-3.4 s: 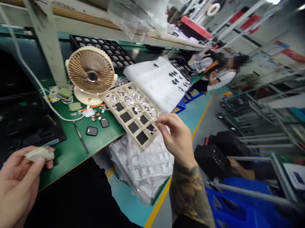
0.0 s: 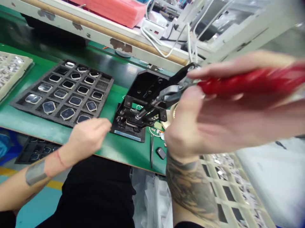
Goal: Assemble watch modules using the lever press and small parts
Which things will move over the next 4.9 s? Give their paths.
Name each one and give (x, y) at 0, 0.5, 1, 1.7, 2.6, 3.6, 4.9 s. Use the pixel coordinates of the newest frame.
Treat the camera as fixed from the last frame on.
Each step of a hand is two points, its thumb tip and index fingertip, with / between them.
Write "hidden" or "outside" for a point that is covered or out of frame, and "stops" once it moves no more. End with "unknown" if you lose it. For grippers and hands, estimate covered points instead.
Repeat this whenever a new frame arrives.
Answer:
press lever with red handle: (178, 87) (168, 105) stops
black tweezers: (152, 151) (152, 151) (152, 151) (154, 155) (152, 156) (163, 159) (149, 151)
cream watch module: (97, 95) (97, 95) (96, 95) (128, 138) (128, 142) (126, 135) (131, 147)

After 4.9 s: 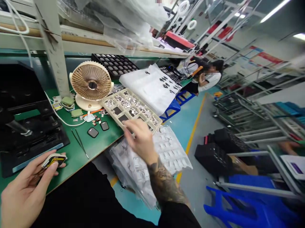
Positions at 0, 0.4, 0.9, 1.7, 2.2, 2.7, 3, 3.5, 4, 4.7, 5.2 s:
cream watch module: (54, 161) (51, 162) (46, 158) (64, 161) (57, 161) (46, 165) (42, 161) (42, 160) (43, 159) (31, 160) (29, 164)
cream watch back cover: hidden hidden hidden hidden hidden hidden hidden hidden (133, 157) (18, 186) (28, 164)
left hand: (58, 162)/(51, 149) (56, 162)/(51, 154) (46, 161)/(43, 157) (65, 163)/(68, 159) (59, 163)/(62, 165) (50, 165)/(53, 164) (46, 163)/(47, 154) unknown
right hand: (125, 128)/(120, 123) (134, 112)/(133, 113) (133, 111)/(132, 111) (79, 149)/(76, 151) (56, 164)/(51, 159) (70, 163)/(66, 149) (79, 143)/(78, 141) (136, 163)/(134, 156) (137, 160)/(134, 159) (35, 182)/(6, 194) (42, 164)/(14, 165)

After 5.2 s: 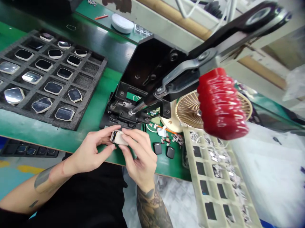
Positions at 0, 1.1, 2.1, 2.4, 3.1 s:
press lever with red handle: (222, 104) (222, 104) (207, 98) hidden hidden
cream watch module: hidden hidden hidden (126, 115) (131, 126)
cream watch module: (118, 137) (116, 144) (110, 130) (111, 135) (112, 125)
cream watch back cover: (121, 138) (116, 142) (111, 128) (112, 134) (112, 124)
left hand: (116, 146)/(121, 126) (115, 146)/(120, 140) (112, 135)/(112, 121) (116, 146)/(111, 134) (110, 129)/(118, 119)
right hand: (123, 144)/(120, 135) (122, 144)/(118, 141) (175, 131)/(189, 82) unknown

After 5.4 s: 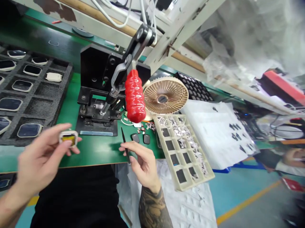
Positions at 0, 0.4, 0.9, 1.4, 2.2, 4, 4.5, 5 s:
black tweezers: (125, 145) (132, 137) (122, 151) (129, 153) (87, 142) (121, 140) stops
cream watch module: (68, 137) (98, 140) (98, 141) (94, 140) (79, 136) hidden hidden (95, 147)
left hand: (79, 142)/(78, 127) (101, 143)/(102, 131) (102, 144)/(103, 133) (100, 142)/(100, 130) (92, 137)/(97, 129) unknown
right hand: (128, 153)/(120, 147) (128, 142)/(126, 142) (111, 147)/(110, 143) (119, 151)/(119, 146) (80, 130)/(63, 122) (195, 174)/(193, 170) (197, 175)/(191, 169) (210, 177)/(207, 170)

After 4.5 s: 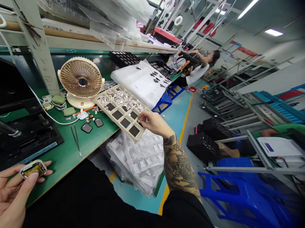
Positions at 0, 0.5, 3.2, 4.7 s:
cream watch module: hidden (32, 171) (34, 164) (10, 169)
cream watch back cover: hidden hidden (161, 129) outside
right hand: (142, 122)/(138, 121) (143, 119)/(139, 115) (160, 135)/(157, 129) (19, 200)/outside

